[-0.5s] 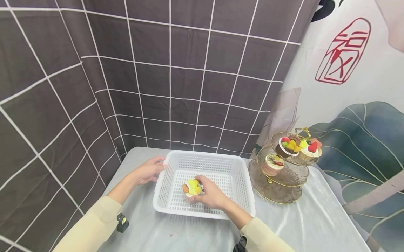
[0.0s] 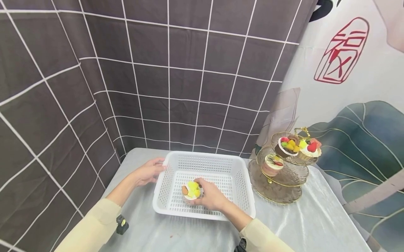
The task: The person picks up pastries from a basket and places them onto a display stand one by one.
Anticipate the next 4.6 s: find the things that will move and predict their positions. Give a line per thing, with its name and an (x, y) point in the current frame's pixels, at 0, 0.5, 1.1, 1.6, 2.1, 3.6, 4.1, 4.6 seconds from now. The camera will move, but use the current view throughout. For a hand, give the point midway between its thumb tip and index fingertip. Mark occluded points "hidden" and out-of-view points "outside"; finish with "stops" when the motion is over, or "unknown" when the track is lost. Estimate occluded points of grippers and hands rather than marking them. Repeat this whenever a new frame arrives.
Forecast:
cupcake with yellow fruit and white cream: (192, 193) (191, 194) (196, 189) (223, 178) (243, 174) (295, 179) (298, 173) (296, 171)
right hand: (193, 193) (194, 194) (199, 188) (227, 178) (248, 174) (301, 177) (305, 171) (301, 169)

